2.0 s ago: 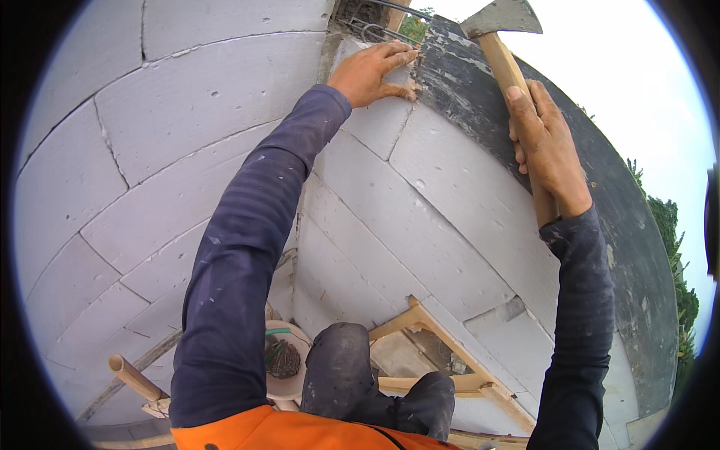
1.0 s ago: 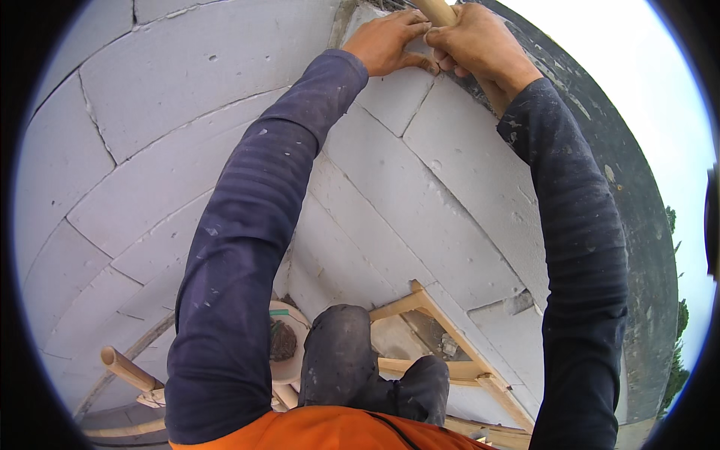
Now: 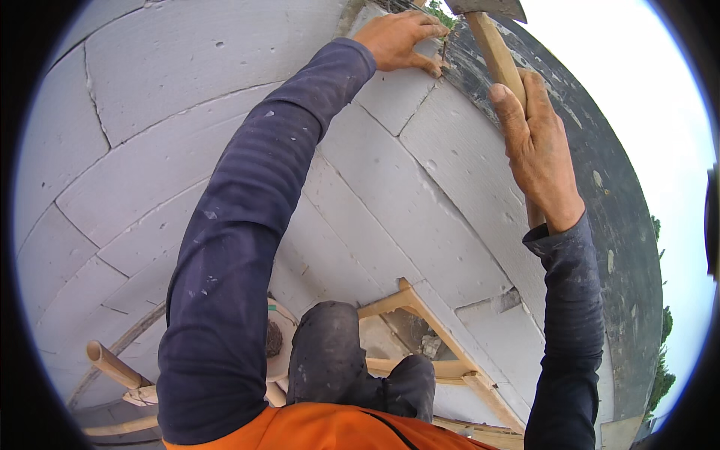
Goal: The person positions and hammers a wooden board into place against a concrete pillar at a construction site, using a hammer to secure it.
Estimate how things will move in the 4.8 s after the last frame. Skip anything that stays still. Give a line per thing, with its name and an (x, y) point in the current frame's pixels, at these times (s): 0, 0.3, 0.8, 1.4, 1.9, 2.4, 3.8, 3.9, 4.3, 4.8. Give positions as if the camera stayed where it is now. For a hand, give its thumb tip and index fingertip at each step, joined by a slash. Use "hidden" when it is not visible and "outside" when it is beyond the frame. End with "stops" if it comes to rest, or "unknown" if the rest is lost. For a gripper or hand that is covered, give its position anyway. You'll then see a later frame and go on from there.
wooden-handled hatchet: (506, 81) (531, 65) (506, 82) (520, 69) (531, 49) (562, 36) (493, 84) (508, 62) (508, 60) (547, 40)
right hand: (491, 91)/(504, 87) (509, 85)/(512, 68) (495, 96)/(506, 90) (509, 81)/(510, 85) (527, 68)/(522, 68) (556, 52)/(533, 46) (488, 87)/(508, 105) (498, 69)/(512, 85) (495, 75)/(512, 82) (539, 58)/(528, 57)

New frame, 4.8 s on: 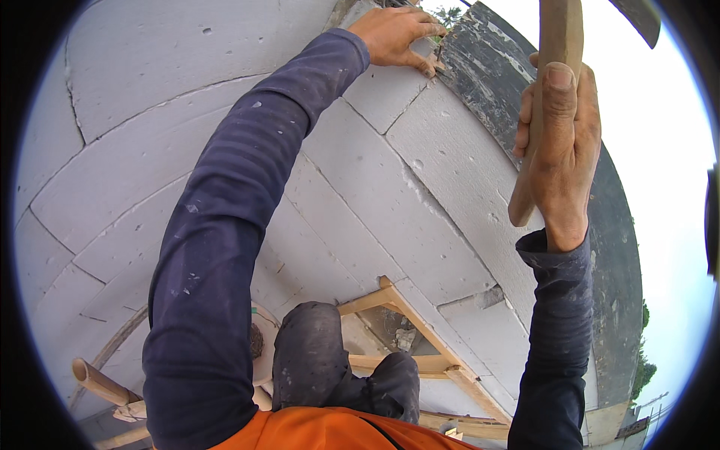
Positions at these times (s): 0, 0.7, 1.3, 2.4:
wooden-handled hatchet: (559, 56) (504, 70) (501, 74) (528, 62)
right hand: (555, 75)/(533, 67) (496, 73)/(503, 94) (491, 77)/(491, 92) (508, 81)/(500, 95)

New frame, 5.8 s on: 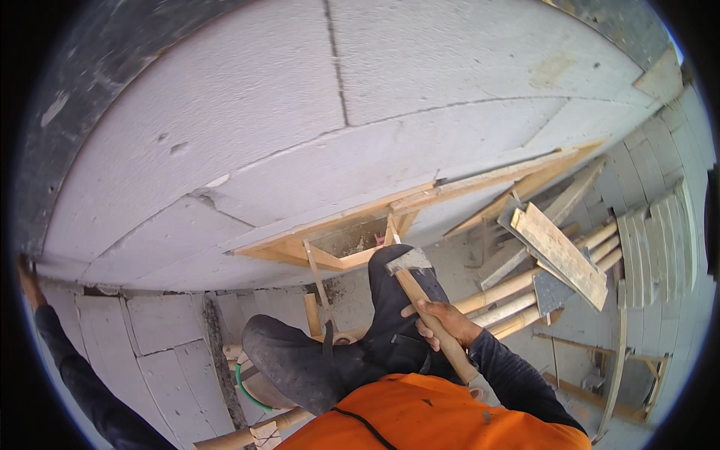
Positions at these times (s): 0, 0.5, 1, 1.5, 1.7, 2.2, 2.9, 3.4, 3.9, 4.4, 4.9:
wooden-handled hatchet: (428, 309) hidden hidden hidden (297, 311) hidden hidden hidden hidden (386, 279) (422, 272)
right hand: (421, 300)/(405, 317) (382, 305)/(383, 309) (227, 408)/(238, 384) (278, 390)/(265, 333) (349, 355)/(341, 298) (363, 363)/(346, 318) (284, 347)/(290, 321) (298, 327)/(308, 304) (397, 311)/(410, 289) (408, 319)/(425, 303) (443, 311)/(456, 300)

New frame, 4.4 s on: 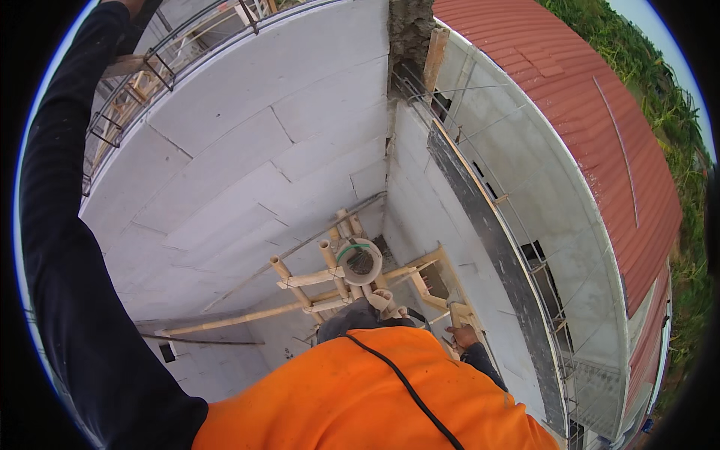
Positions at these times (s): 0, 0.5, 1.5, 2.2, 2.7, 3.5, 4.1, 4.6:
wooden-handled hatchet: (454, 319) (455, 328) (453, 328) (453, 326) (462, 271) (442, 214) (460, 280) (472, 248)
small plywood panel with batten: (137, 28) (128, 32) (113, 39) outside (381, 236) (398, 180) (412, 120) (419, 123)
left hand: (143, 1)/(138, 2) outside (108, 32)/(104, 30) unknown
right hand: (445, 329)/(449, 332) (445, 338)/(447, 342) (445, 334)/(445, 337) (442, 335)/(446, 333) (456, 283)/(433, 260) (424, 222)/(427, 210) (443, 287)/(446, 279) (453, 258)/(456, 249)

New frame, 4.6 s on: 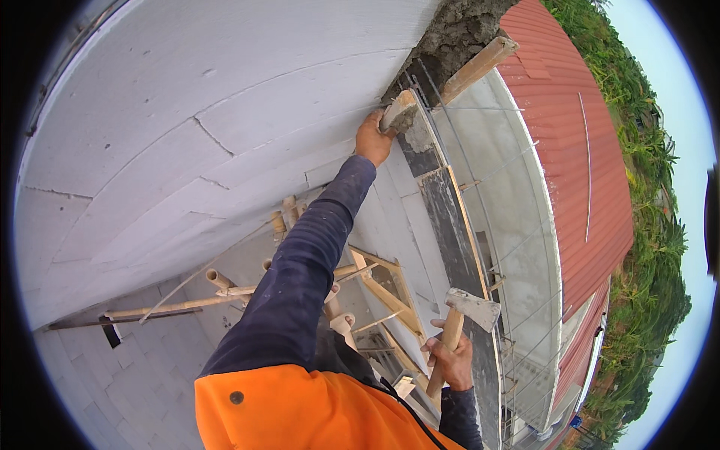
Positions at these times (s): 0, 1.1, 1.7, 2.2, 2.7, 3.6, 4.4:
wooden-handled hatchet: (452, 332) (437, 341) (431, 353) (420, 362) (429, 382) (430, 429) outside
small plywood panel with batten: (416, 137) (417, 139) (416, 138) (369, 195) (392, 362) (407, 407) (370, 444)
left hand: (394, 128)/(382, 111) (394, 132)/(383, 114) (394, 130)/(383, 111) (356, 196)/(349, 182) (373, 351)/(371, 334) (398, 393)/(392, 375) (411, 361)/(415, 352)
right hand: (430, 342)/(433, 325) (419, 347)/(422, 332) (415, 359)/(418, 346) (405, 366)/(409, 360) (410, 384)/(420, 375) (428, 426)/(421, 426) outside

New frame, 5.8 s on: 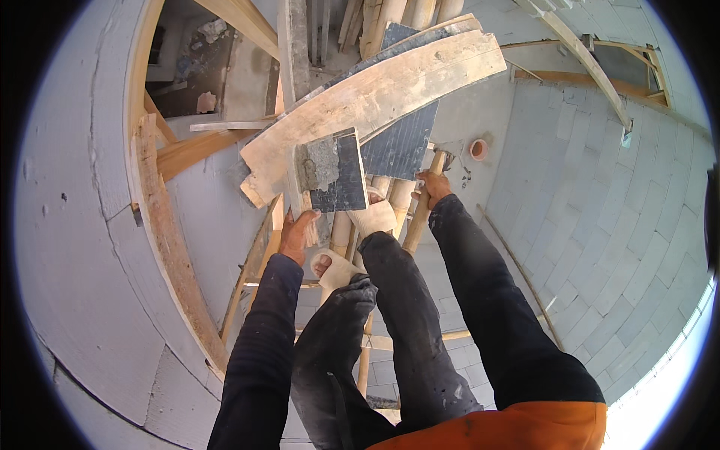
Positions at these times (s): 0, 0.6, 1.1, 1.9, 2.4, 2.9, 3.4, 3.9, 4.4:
wooden-handled hatchet: (428, 193) (426, 193) (428, 189) (476, 281) (464, 351) (488, 339) (491, 259) (483, 246) (501, 137)
small plywood panel with batten: (328, 172) (311, 141) (308, 140) (405, 272) (382, 348) (405, 317) (417, 221) (400, 236) (443, 92)
long pale wooden plank: (377, 96) (377, 96) (377, 96) (377, 96) (377, 96) (377, 96) (369, 106) (397, 119) (383, 174)
left hand: (313, 212)/(309, 204) (314, 179)/(310, 175) (313, 178)/(304, 177) (374, 316)/(349, 288) (354, 387)/(341, 351) (291, 370)/(287, 349) (262, 232)/(241, 195) (282, 186)/(278, 167) (322, 242)/(326, 218)
right hand: (417, 173)/(420, 171) (417, 172)/(419, 174) (418, 173)/(422, 177) (450, 277)/(457, 267) (434, 345)/(446, 333) (462, 316)/(475, 306) (474, 230)/(479, 234) (462, 238)/(470, 241) (484, 104)/(487, 110)

